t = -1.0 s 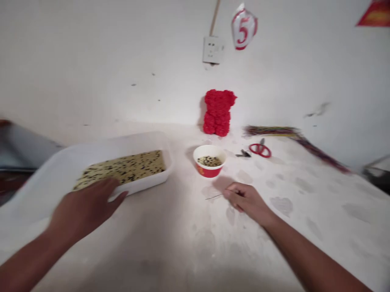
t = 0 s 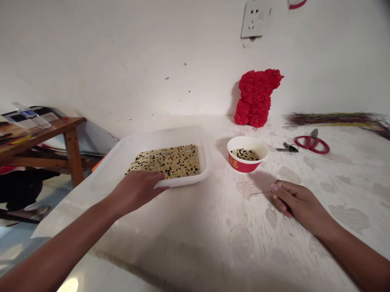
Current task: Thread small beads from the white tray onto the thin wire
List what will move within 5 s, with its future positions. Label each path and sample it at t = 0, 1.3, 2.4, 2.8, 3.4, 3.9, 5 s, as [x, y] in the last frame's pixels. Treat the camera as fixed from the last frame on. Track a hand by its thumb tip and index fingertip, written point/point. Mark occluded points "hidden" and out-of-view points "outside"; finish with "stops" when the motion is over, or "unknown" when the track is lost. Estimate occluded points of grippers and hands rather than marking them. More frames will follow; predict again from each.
white plastic tray of beads: [158, 161] [159, 163] [159, 164] [160, 168] [160, 171] [161, 173] [160, 179]
left hand: [168, 184]/[159, 186] [166, 191]/[158, 190] [168, 191]/[160, 190] [164, 196]/[158, 196] [162, 201]/[157, 201] [159, 207]/[154, 206] [160, 209]/[154, 211]
right hand: [270, 183]/[282, 204] [267, 187]/[282, 206] [269, 185]/[281, 205] [269, 185]/[284, 207] [266, 188]/[280, 206] [266, 188]/[268, 197] [269, 187]/[280, 207]

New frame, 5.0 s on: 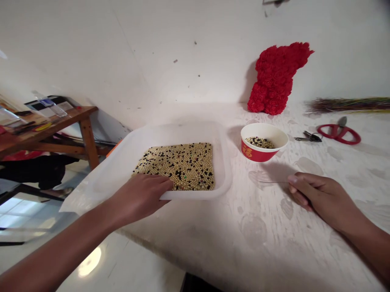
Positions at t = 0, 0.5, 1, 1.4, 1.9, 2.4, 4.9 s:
left hand: [171, 192]/[166, 194] [175, 189]/[168, 192] [158, 195]/[163, 192] [156, 200]/[161, 199] [155, 205]/[160, 204] [159, 203]/[162, 202] [163, 160]/[155, 168]
right hand: [287, 177]/[297, 197] [283, 179]/[300, 201] [285, 180]/[299, 199] [285, 179]/[299, 199] [285, 178]/[300, 199] [283, 180]/[291, 194] [283, 182]/[284, 190]

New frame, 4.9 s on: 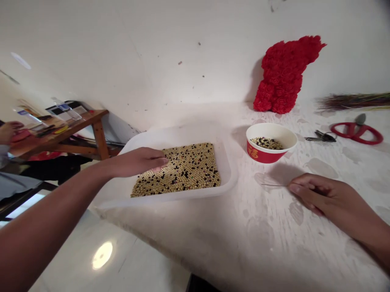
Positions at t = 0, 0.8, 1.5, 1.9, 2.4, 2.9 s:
left hand: [168, 162]/[160, 170] [171, 167]/[169, 167] [185, 170]/[184, 172] [190, 171]/[189, 173] [194, 172]/[193, 174] [199, 172]/[197, 172]
right hand: [291, 185]/[293, 194] [291, 191]/[296, 197] [290, 190]/[297, 198] [292, 190]/[300, 200] [292, 190]/[302, 205] [290, 188]/[303, 205]

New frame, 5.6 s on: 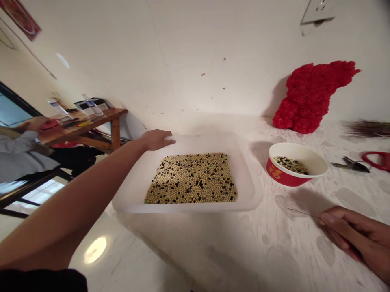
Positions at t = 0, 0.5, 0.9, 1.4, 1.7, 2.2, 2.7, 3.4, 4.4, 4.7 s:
white plastic tray of beads: [190, 175] [187, 166] [183, 166] [182, 168] [187, 163] [189, 164] [189, 168] [192, 158] [191, 158] [192, 162]
thin wire: hidden hidden hidden [305, 211] [305, 212] [306, 215] [313, 215] [305, 213] [302, 210] [302, 210]
left hand: [176, 141]/[171, 137] [160, 145]/[152, 147] [147, 166]/[147, 161] [169, 204]/[169, 206] [178, 200]/[175, 201] [182, 198]/[179, 200] [180, 197]/[180, 201] [190, 190]/[183, 193] [191, 190]/[185, 193] [184, 195]/[186, 197]

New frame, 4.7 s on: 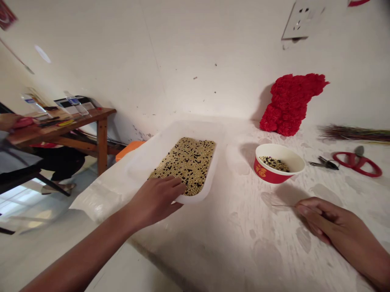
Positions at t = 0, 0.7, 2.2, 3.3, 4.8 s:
white plastic tray of beads: [184, 162] [186, 163] hidden [193, 163] [194, 162]
thin wire: [285, 205] [286, 206] [285, 207] [288, 207] [291, 212]
right hand: [297, 208]/[297, 214] [298, 207]/[301, 218] [298, 205]/[304, 222] [301, 202]/[313, 227] [302, 204]/[317, 231]

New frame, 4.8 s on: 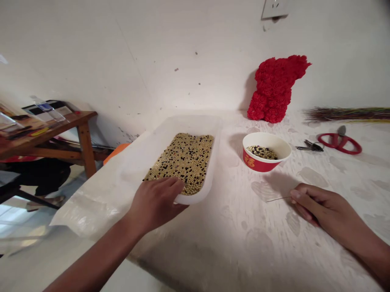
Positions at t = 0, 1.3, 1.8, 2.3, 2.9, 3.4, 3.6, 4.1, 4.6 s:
white plastic tray of beads: [179, 160] [174, 156] [175, 155] [176, 155] [177, 158] [177, 152] [175, 155] [179, 151] [179, 153]
thin wire: [280, 199] [278, 198] [274, 193] [272, 193] [273, 194] [275, 194] [272, 194] [275, 191] [272, 194]
left hand: [188, 193]/[176, 196] [183, 189]/[172, 194] [185, 190]/[174, 192] [186, 188]/[175, 188] [183, 189]/[173, 191] [184, 185]/[173, 186] [183, 186]/[171, 188] [184, 184]/[174, 185] [187, 184]/[175, 185]
right hand: [289, 190]/[304, 214] [289, 190]/[303, 213] [287, 190]/[298, 211] [284, 190]/[288, 204] [285, 190]/[291, 206] [285, 190]/[291, 207] [285, 190]/[292, 208] [286, 190]/[293, 208] [285, 190]/[295, 210]

